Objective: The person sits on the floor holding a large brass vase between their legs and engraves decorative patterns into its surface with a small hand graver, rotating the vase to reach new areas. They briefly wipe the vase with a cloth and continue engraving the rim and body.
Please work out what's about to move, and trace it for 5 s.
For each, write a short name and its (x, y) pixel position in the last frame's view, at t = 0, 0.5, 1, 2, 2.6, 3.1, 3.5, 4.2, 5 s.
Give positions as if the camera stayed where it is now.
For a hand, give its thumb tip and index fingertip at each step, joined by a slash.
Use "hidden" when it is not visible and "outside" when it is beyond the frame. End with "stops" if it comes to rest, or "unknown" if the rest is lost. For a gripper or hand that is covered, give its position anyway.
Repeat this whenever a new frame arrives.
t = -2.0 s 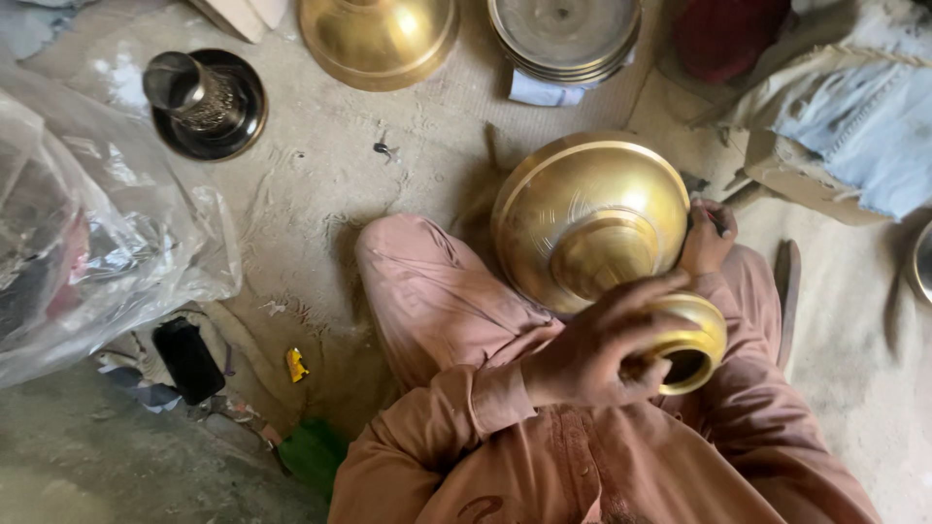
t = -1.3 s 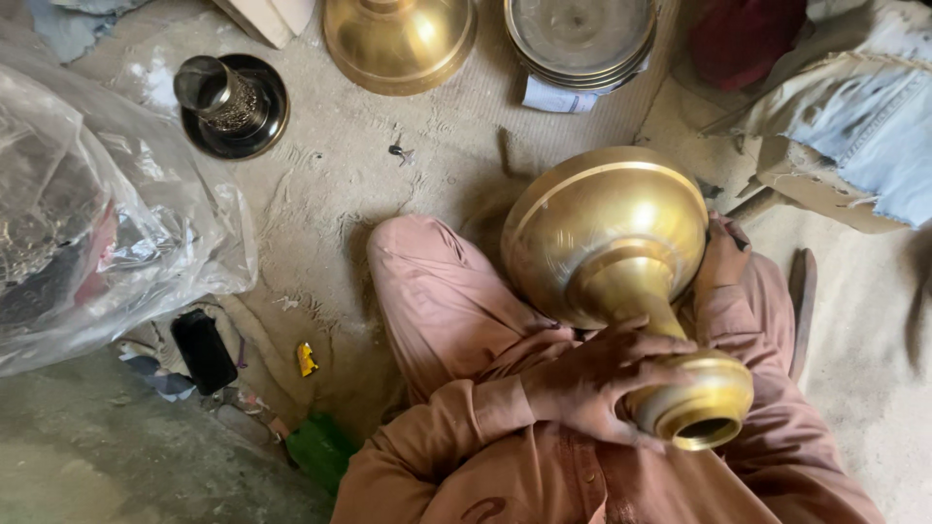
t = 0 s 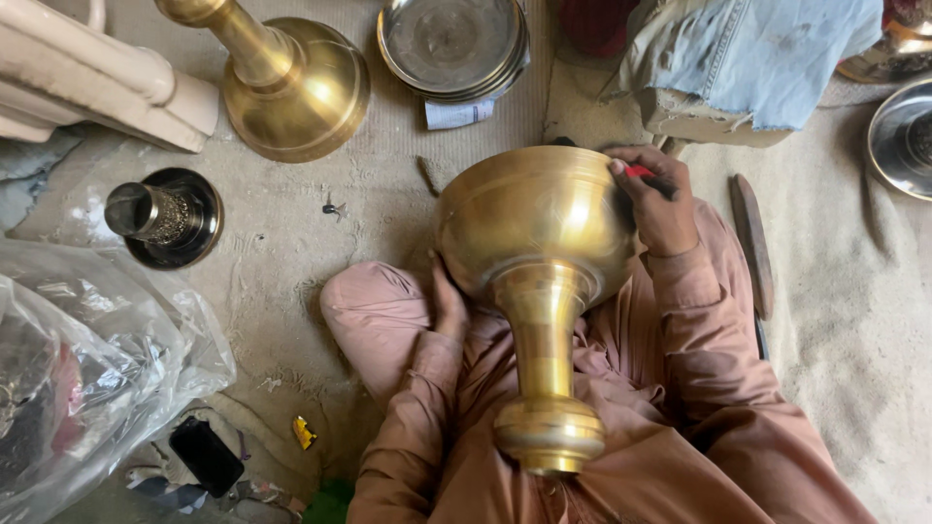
large engraved brass vase: (540, 287) (546, 283) (555, 274) (518, 247) (511, 237) (495, 234) stops
red-handled hand graver: (644, 176) (667, 199) (654, 203) (631, 211) (669, 207) (549, 201) (551, 191) (542, 209) (549, 178)
left hand: (424, 242)/(456, 226) (433, 234)/(426, 224) (451, 224)/(445, 203) (470, 166)/(449, 157) (468, 155)/(454, 145) (470, 155)/(455, 143) stops
right hand: (614, 167)/(608, 157) (641, 173)/(633, 174) (640, 180)/(632, 173) (614, 177)/(604, 178) (637, 188)/(644, 183) (527, 192)/(529, 189) (527, 181)/(529, 180) (521, 196)/(528, 199) (527, 180)/(526, 171)

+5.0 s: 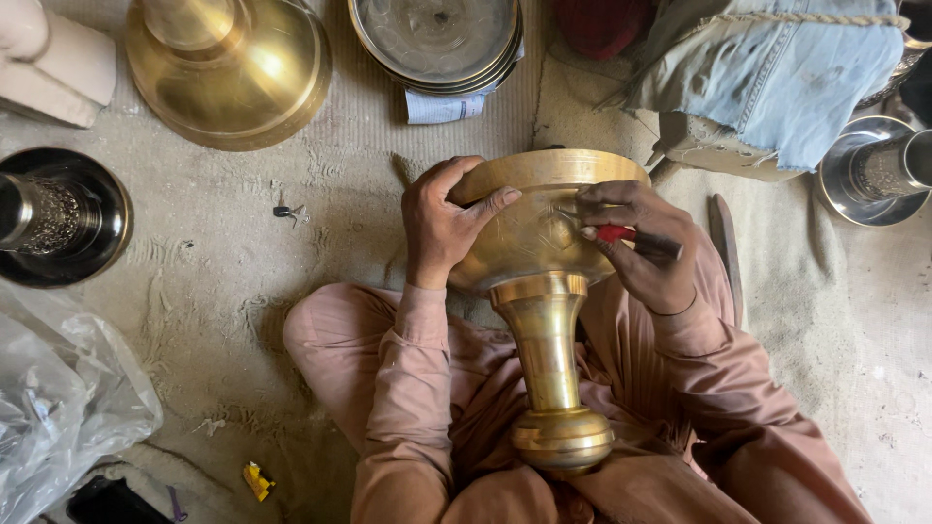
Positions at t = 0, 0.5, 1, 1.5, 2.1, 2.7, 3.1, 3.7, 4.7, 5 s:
red-handled hand graver: (619, 233) (609, 215) (613, 207) (638, 231) (598, 256) (596, 253) (599, 251) (589, 258) (614, 247) (613, 246)
right hand: (590, 232)/(589, 221) (577, 224)/(584, 206) (595, 222)/(586, 206) (604, 238)/(601, 228) (571, 235)/(583, 243) (570, 230)/(580, 239) (578, 230)/(585, 237) (561, 237)/(574, 248) (582, 236)/(593, 241) (584, 237)/(598, 244)

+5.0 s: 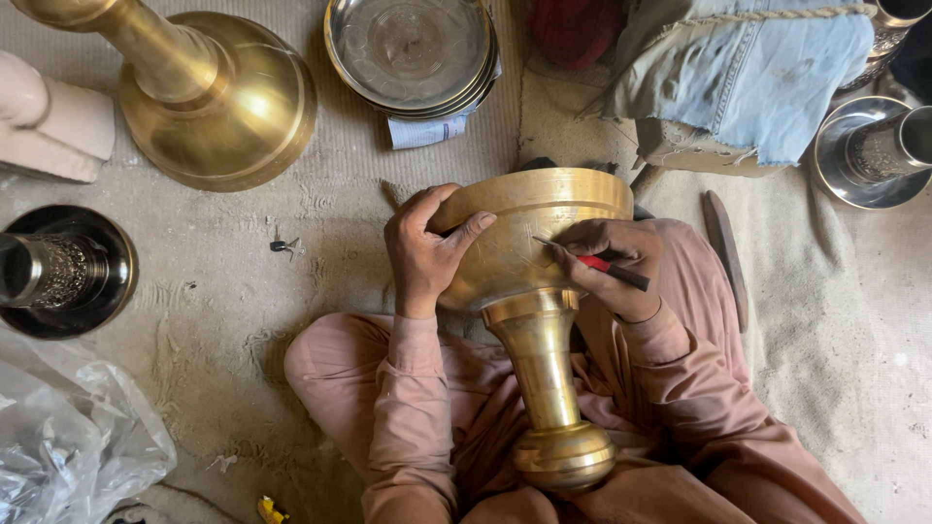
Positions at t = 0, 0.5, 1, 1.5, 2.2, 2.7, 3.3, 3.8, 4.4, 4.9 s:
red-handled hand graver: (594, 262) (600, 259) (595, 253) (604, 262) (600, 286) (588, 273) (596, 273) (589, 272) (595, 277) (586, 283)
right hand: (565, 255)/(579, 260) (565, 246)/(582, 257) (561, 245)/(576, 250) (564, 253)/(584, 260) (563, 272)/(581, 280) (557, 261)/(578, 269) (564, 258)/(585, 267) (554, 260)/(577, 270) (563, 262)/(584, 271) (556, 272)/(571, 275)

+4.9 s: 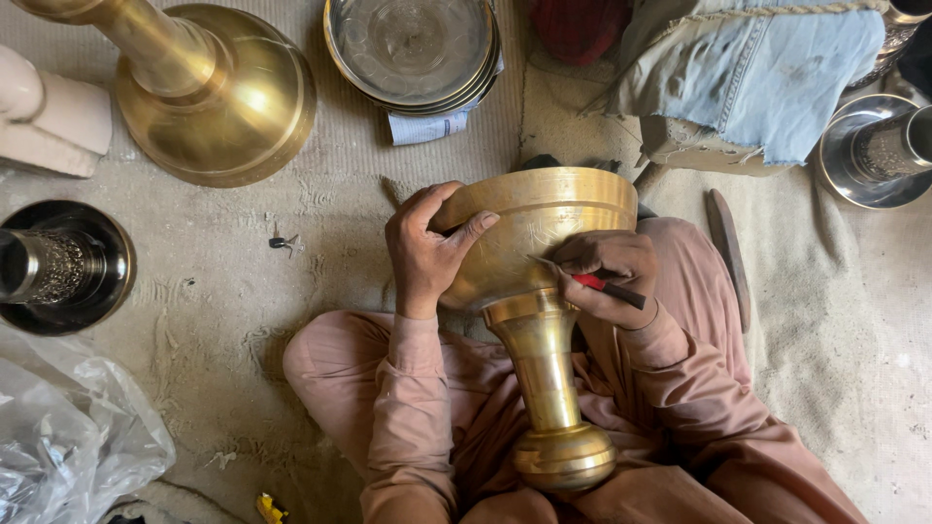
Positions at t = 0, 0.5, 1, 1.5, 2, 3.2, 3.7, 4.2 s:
large engraved brass vase: (532, 300) (532, 299) (532, 298) (534, 299) (534, 298) (538, 322) (492, 323) (465, 365)
red-handled hand graver: (588, 281) (588, 276) (597, 272) (604, 271) (603, 283) (607, 290) (601, 375) (599, 319)
left hand: (495, 215)/(464, 188) (495, 214)/(462, 186) (494, 214)/(461, 186) (494, 215)/(461, 184) (494, 215)/(462, 186) (464, 202)/(436, 183) (367, 274)/(336, 249) (483, 347)/(458, 322)
right hand: (558, 270)/(573, 273) (557, 268)/(570, 269) (563, 261)/(588, 268) (571, 258)/(592, 268) (570, 268)/(588, 276) (581, 289)/(583, 285) (565, 373)/(560, 363) (572, 309)/(572, 305)

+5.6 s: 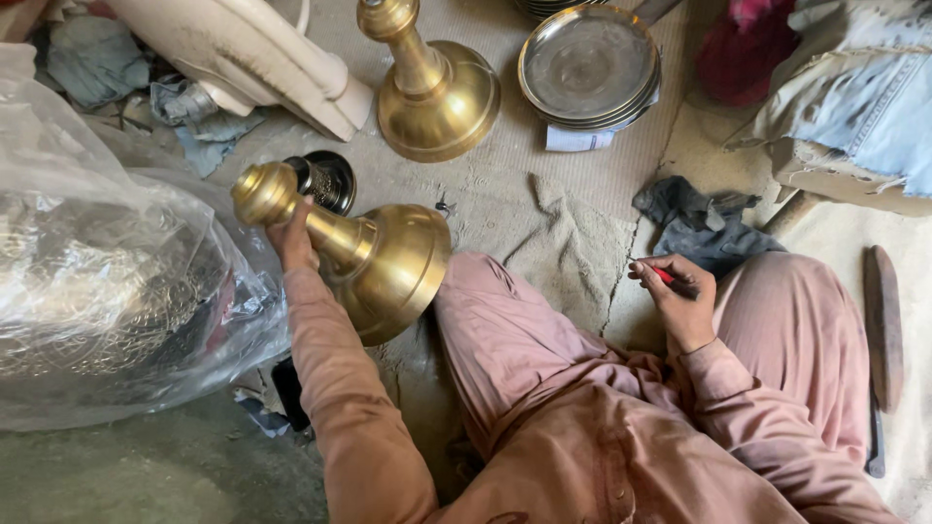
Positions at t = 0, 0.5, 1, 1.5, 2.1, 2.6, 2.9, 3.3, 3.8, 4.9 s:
large engraved brass vase: (361, 255) (348, 261) (377, 291) (372, 283) stops
large plain brass vase: (424, 80) (424, 80) (424, 80) (424, 80) (432, 69) (436, 99) (463, 123) (458, 148) (517, 202) (569, 236)
red-handled hand graver: (663, 275) (667, 273) (652, 274) (664, 256) (673, 244) (600, 225) (564, 218) (525, 209) (594, 296) hidden
dark grey cloth rag: (699, 226) (699, 226) (699, 226) (699, 226) (699, 226) (699, 226) (699, 226) (699, 226) (699, 226) (733, 233)
left hand: (309, 182)/(277, 174) (297, 198)/(268, 192) (365, 272)/(335, 251) (472, 188)/(432, 166) (433, 7)/outside (465, 169)/(456, 155) (515, 225)/(513, 211) (390, 73)/(353, 61) (437, 99)/(444, 101) (552, 282)/(550, 277)
right hand: (639, 268)/(637, 264) (642, 267)/(639, 268) (631, 271)/(627, 272) (640, 251)/(635, 252) (647, 235)/(642, 238) (601, 205)/(576, 216) (519, 163)/(497, 178) (502, 199)/(497, 196) (568, 284)/(558, 282) (677, 199)/(686, 179)

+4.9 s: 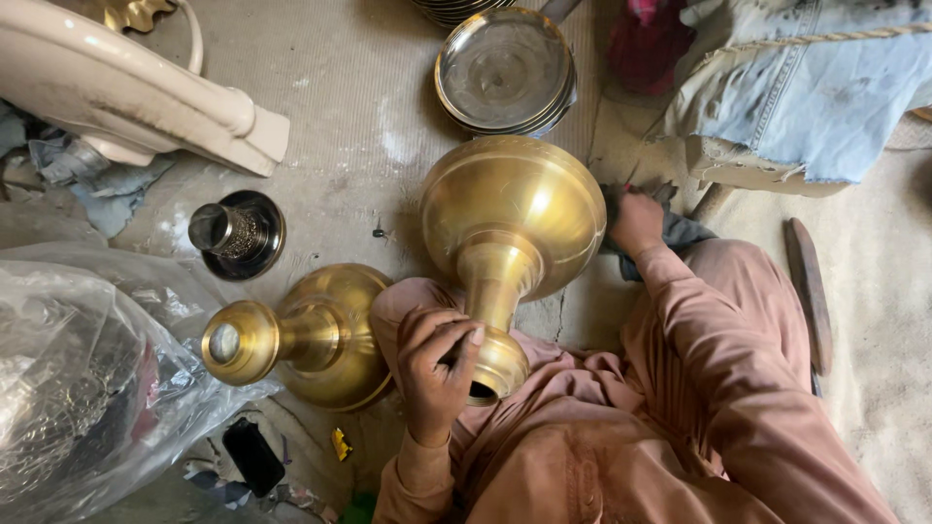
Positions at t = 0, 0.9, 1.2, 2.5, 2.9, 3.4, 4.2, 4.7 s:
large plain brass vase: (504, 255) (522, 265) (522, 264) (540, 276) (543, 271) (531, 287) (559, 306) (545, 303)
dark grey cloth rag: (658, 233) (526, 228) (552, 262) (558, 276) (622, 237) (607, 225) (579, 223) (691, 280)
left hand: (478, 330)/(476, 324) (484, 354)/(474, 333) (499, 400)/(460, 340) (505, 395)/(516, 355) (525, 386)/(508, 338) (556, 426)/(582, 403) (547, 427)/(585, 408) (548, 452)/(573, 415)
right hand: (602, 205)/(608, 184) (461, 325)/(456, 310) (515, 298)/(516, 276) (534, 328)/(526, 303) (596, 252)/(634, 231) (569, 268)/(602, 239) (510, 270)/(495, 246) (701, 305)/(719, 286)

